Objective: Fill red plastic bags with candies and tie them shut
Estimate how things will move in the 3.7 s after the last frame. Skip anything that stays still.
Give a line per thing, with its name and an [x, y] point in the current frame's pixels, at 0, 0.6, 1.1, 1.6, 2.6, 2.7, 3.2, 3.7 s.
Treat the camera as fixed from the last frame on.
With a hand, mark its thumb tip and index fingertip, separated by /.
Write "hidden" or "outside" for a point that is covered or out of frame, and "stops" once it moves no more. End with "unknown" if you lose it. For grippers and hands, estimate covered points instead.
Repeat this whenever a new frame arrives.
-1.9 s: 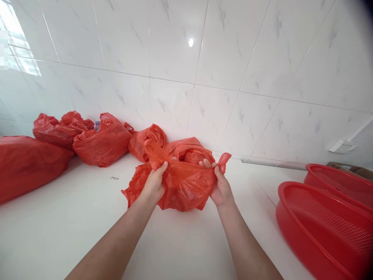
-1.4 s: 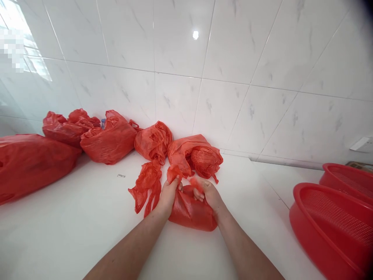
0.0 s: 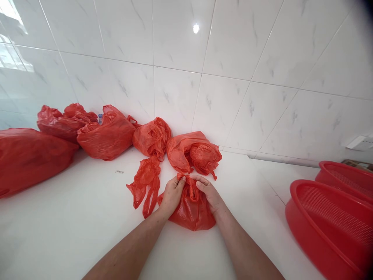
red plastic bag with contents: [191, 207] [191, 207] [191, 208] [192, 205] [194, 197] [194, 198] [191, 202] [194, 198]
left hand: [187, 178]/[189, 182] [186, 177]/[189, 181] [191, 181]/[195, 179] [183, 177]/[189, 171] [180, 175]/[182, 185] [185, 180]/[186, 179] [192, 192]/[194, 179] [187, 184]/[192, 179]
right hand: [197, 183]/[192, 178] [190, 190]/[189, 177] [193, 185]/[190, 180] unknown

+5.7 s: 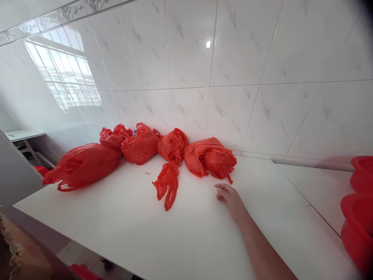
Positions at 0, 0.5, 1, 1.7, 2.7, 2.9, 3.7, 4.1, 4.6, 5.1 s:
thin red plastic bag: [167, 182] [167, 182] [167, 182] [194, 190] [204, 194] [205, 196] [205, 202] [206, 197] [208, 204] [206, 204]
right hand: [218, 188]/[216, 187] [217, 188]/[215, 188] [217, 188]/[214, 189] [211, 192]/[208, 192] [233, 178]/[229, 182] [227, 181]/[225, 179] [208, 208]/[209, 191] [209, 199]/[213, 187] [217, 192]/[218, 194] [211, 210]/[213, 190]

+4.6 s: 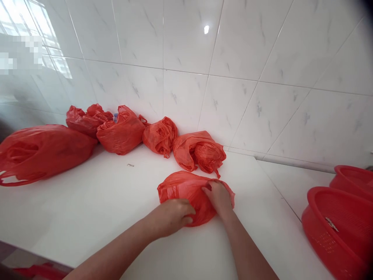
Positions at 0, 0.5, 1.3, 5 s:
left hand: [187, 219]/[192, 221] [184, 210]/[188, 183] [184, 199]/[191, 193] [168, 175]/[169, 177]
right hand: [206, 187]/[207, 189] [199, 205]/[201, 184] [208, 206]/[206, 201] unknown

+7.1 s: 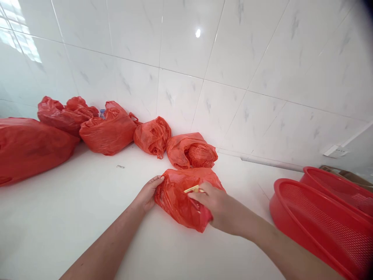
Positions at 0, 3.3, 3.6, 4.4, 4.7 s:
handful of red and yellow candy packets: [199, 201] [186, 190] stops
dark red wrapped candy: hidden [244, 205] [191, 200] [187, 200] [187, 200]
right hand: [219, 212]/[195, 195] [243, 199]/[239, 199] [198, 200]/[186, 199] [201, 192]/[196, 175] [212, 183]/[212, 179]

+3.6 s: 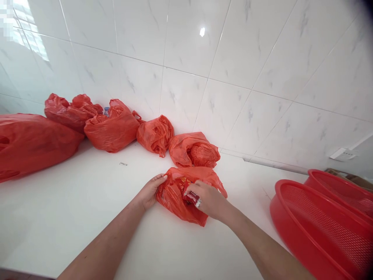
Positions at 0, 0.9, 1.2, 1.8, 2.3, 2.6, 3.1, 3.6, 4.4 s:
thin red plastic bag: [186, 196] [188, 196] [188, 195] [199, 181] [201, 173] [198, 176] [200, 186] [195, 190] [196, 197]
left hand: [168, 177]/[170, 178] [172, 180]/[173, 178] [171, 178]/[170, 177] [161, 149]/[159, 135] [176, 132]/[177, 117] [163, 161]/[157, 143] [195, 166]/[196, 164] [182, 167]/[185, 170] [197, 175]/[196, 171]
right hand: [201, 200]/[189, 198] [203, 192]/[199, 175] [215, 183]/[215, 179] [250, 154]/[249, 161] [261, 153]/[259, 161] [249, 179]/[245, 166] [214, 166]/[211, 166] [206, 161]/[202, 163] [196, 168]/[197, 177]

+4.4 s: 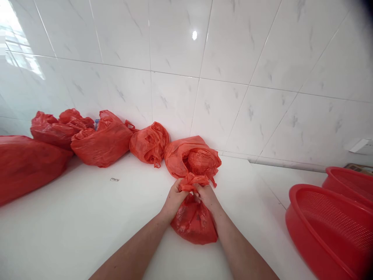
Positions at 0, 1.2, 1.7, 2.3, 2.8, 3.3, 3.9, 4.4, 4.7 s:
thin red plastic bag: [194, 216] [197, 218] [197, 218] [201, 210] [198, 211] [198, 211] [197, 209] [198, 212] [195, 209]
left hand: [194, 189]/[193, 183] [192, 193]/[198, 186] [190, 191]/[196, 184] [195, 208]/[201, 206] [187, 197]/[185, 212] [197, 207]/[194, 192] [191, 196]/[191, 200] [195, 206]/[195, 192] [188, 196]/[189, 198]
right hand: [192, 180]/[195, 190] [195, 190]/[195, 195] [196, 190]/[192, 185] [214, 184]/[214, 183] [214, 184]/[212, 181] [214, 180]/[211, 184] [207, 186]/[206, 189] [211, 183]/[210, 191] [202, 192]/[200, 180]

